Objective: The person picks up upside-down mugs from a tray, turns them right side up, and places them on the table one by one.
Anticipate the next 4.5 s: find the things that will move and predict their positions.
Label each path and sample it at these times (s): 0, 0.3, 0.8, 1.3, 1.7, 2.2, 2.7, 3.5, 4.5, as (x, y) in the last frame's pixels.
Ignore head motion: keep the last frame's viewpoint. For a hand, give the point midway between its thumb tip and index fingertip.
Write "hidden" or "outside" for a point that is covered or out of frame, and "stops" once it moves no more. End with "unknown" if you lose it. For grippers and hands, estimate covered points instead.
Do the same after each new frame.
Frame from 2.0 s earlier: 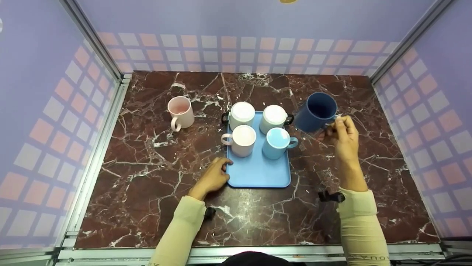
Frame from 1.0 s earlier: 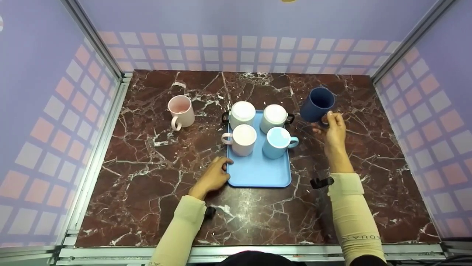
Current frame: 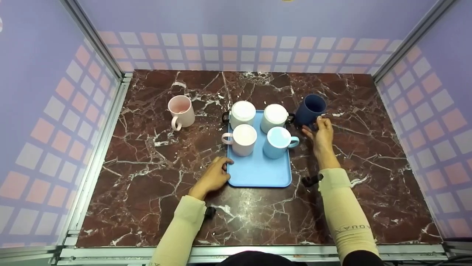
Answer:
right hand: (315, 117) (315, 116) (311, 114) (309, 114) (310, 113) (310, 118) (312, 130) (304, 140) (292, 152)

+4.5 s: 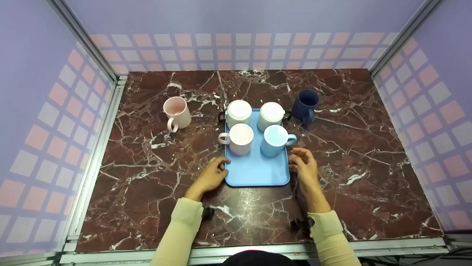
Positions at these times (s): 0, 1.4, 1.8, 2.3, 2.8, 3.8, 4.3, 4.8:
pale pink mug: (240, 139) (240, 139) (241, 140) (241, 141) (241, 140) (253, 144) (260, 143) (265, 143)
left hand: (226, 163) (219, 134) (223, 136) (224, 137) (223, 138) (233, 141) (242, 139) (247, 139)
right hand: (290, 150) (249, 149) (248, 149) (249, 152) (251, 151) (254, 146) (262, 145) (266, 145)

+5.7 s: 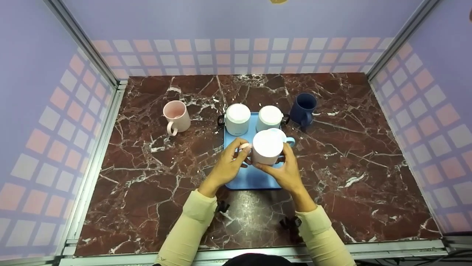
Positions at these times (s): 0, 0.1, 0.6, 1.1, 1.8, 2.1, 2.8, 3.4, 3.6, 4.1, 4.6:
left hand: (248, 145) (248, 145) (246, 148) (246, 147) (247, 150) (249, 157) (245, 158) (246, 157) (245, 155) (244, 151) (244, 147)
right hand: (261, 150) (261, 150) (263, 150) (263, 151) (266, 150) (269, 148) (273, 143) (268, 147) (267, 149) (263, 150) (262, 149)

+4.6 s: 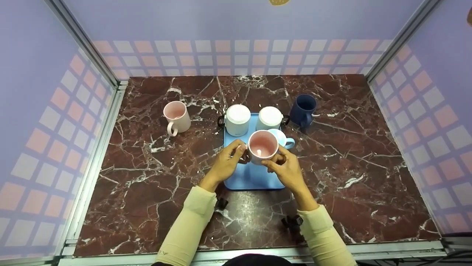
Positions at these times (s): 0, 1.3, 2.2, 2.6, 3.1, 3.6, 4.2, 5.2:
pale pink mug: (263, 147) (261, 144) (258, 142) (256, 143) (257, 144) (256, 144) (251, 140) (216, 125)
left hand: (244, 147) (242, 142) (237, 142) (236, 142) (236, 142) (236, 142) (232, 140) (203, 131)
right hand: (262, 150) (261, 145) (268, 145) (280, 150) (284, 161) (283, 164) stops

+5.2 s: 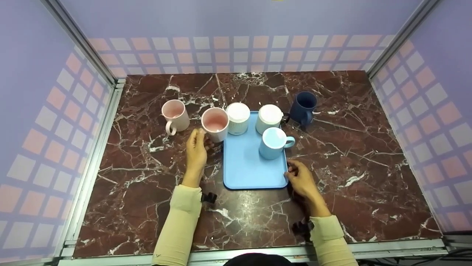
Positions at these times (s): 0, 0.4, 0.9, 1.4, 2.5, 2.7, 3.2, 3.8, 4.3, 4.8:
pale pink mug: (215, 124) (208, 122) (201, 119) (200, 118) stops
left hand: (202, 131) (197, 131) (196, 128) (197, 125) (195, 122) (194, 122) (204, 136) (236, 143) (254, 141) (263, 139)
right hand: (284, 163) (283, 163) (284, 163) (283, 163) (283, 163) (284, 163) (283, 163) (289, 158) (295, 145) (289, 141)

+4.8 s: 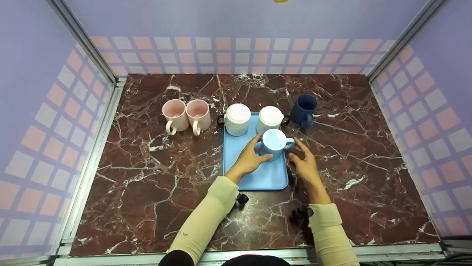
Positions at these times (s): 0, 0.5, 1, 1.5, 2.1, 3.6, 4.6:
light blue mug: (273, 143) (271, 143) (269, 144) (261, 146) (251, 150) (253, 152) (256, 154)
left hand: (264, 141) (265, 143) (264, 142) (258, 144) (249, 150) (251, 150) (248, 153)
right hand: (289, 143) (287, 144) (286, 145) (280, 145) (272, 147) stops

